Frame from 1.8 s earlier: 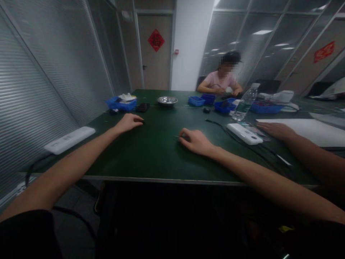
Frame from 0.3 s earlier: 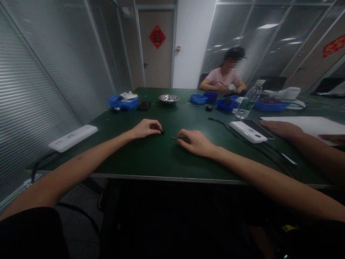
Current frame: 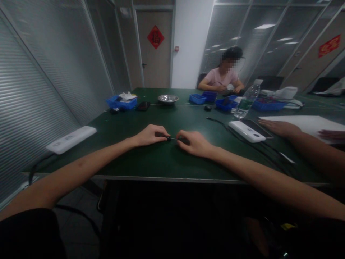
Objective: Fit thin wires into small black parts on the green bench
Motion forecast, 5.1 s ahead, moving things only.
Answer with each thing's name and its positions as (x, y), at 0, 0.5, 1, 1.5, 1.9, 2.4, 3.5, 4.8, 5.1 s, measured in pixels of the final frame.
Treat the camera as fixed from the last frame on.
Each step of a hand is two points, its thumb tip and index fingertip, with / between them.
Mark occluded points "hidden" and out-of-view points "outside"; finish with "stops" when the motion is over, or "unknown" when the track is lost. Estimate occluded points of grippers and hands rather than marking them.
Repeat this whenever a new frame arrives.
small black part: (169, 139) (170, 140) (171, 141) (171, 142) (171, 141) (160, 131) hidden hidden hidden
left hand: (167, 140)/(171, 138) (167, 141)/(172, 139) (169, 143)/(173, 141) (169, 144)/(173, 142) (169, 145)/(174, 140) (159, 133)/(161, 130) (130, 118)/(128, 117) (167, 141)/(172, 138) (168, 141)/(173, 139)

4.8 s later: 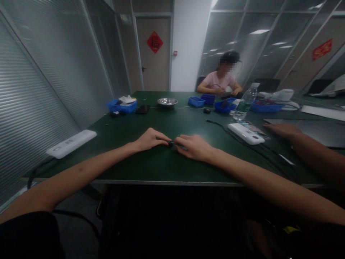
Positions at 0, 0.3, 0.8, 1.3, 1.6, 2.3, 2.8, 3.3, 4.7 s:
small black part: (170, 145) (170, 144) (170, 144) (171, 144) (171, 143) (147, 125) hidden hidden hidden
left hand: (167, 145)/(172, 142) (168, 144)/(173, 143) (169, 146)/(172, 142) (168, 146)/(171, 142) (168, 145)/(173, 139) (146, 127)/(147, 124) (124, 121)/(125, 120) (125, 121)/(125, 121) (166, 143)/(170, 141)

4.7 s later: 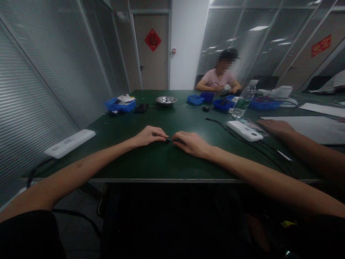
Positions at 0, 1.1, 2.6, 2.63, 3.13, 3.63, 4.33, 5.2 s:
thin metal pick tool: (171, 140) (171, 139) hidden hidden (173, 139) (177, 135) stops
small black part: (168, 140) (170, 141) (170, 142) (170, 142) (170, 141) (170, 139) (169, 139) (123, 120)
left hand: (165, 141)/(169, 139) (168, 144)/(171, 141) (168, 144)/(172, 141) (168, 144)/(172, 141) (168, 144)/(173, 139) (168, 141)/(174, 139) (168, 140)/(170, 139) (123, 119)/(123, 118)
right hand: (176, 144)/(173, 141) (174, 143)/(172, 140) (175, 145)/(172, 142) (175, 145)/(172, 142) (176, 142)/(173, 139) (181, 138)/(180, 136) stops

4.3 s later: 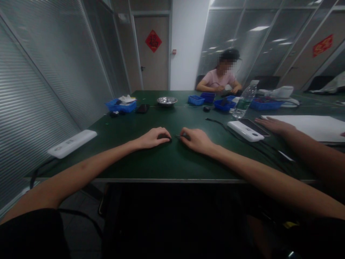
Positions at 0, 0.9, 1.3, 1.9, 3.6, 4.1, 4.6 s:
small black part: (170, 140) (125, 121) hidden hidden hidden hidden hidden
left hand: (169, 140)/(171, 139) (125, 120)/(125, 119) (124, 120)/(124, 116) (124, 122)/(125, 119) (122, 121)/(124, 120) unknown

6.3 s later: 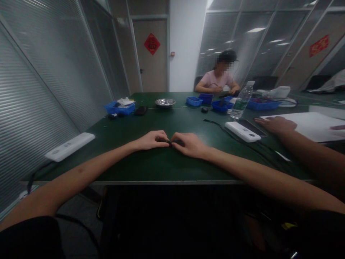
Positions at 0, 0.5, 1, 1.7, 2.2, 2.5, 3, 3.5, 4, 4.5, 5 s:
small black part: (170, 144) (170, 145) (161, 137) (115, 123) hidden hidden hidden hidden hidden hidden hidden
small black part: hidden hidden hidden hidden hidden (160, 137) (166, 142) (167, 143) (167, 145) stops
left hand: (168, 146)/(170, 145) (167, 146)/(171, 142) (159, 138)/(161, 136) (115, 123)/(114, 121) (125, 124)/(125, 123) (158, 138)/(160, 134) (164, 144)/(167, 141) (165, 145)/(169, 142) (165, 146)/(168, 144) (166, 147)/(168, 145) (167, 148)/(170, 145)

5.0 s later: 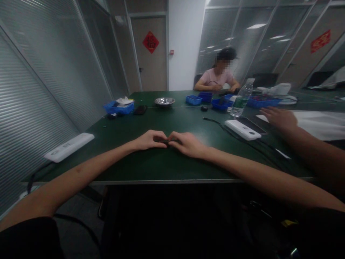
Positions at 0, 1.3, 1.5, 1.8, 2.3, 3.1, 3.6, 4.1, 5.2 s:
small black part: (168, 145) (120, 124) hidden hidden hidden hidden hidden hidden hidden
small black part: hidden hidden hidden hidden hidden (119, 121) (138, 127) (165, 142) (157, 134)
left hand: (166, 148)/(169, 144) (120, 124)/(120, 121) (118, 123)/(117, 121) (118, 123)/(117, 121) (118, 122)/(118, 122) (117, 125)/(119, 124) (135, 128)/(137, 126) (163, 144)/(167, 141) (154, 134)/(156, 132)
right hand: (171, 145)/(170, 142) (176, 143)/(175, 140) (176, 143)/(175, 140) (176, 143)/(175, 140) (176, 143)/(175, 140) (176, 144)/(175, 141) (176, 144)/(175, 141) (175, 146)/(173, 142) (177, 142)/(177, 140)

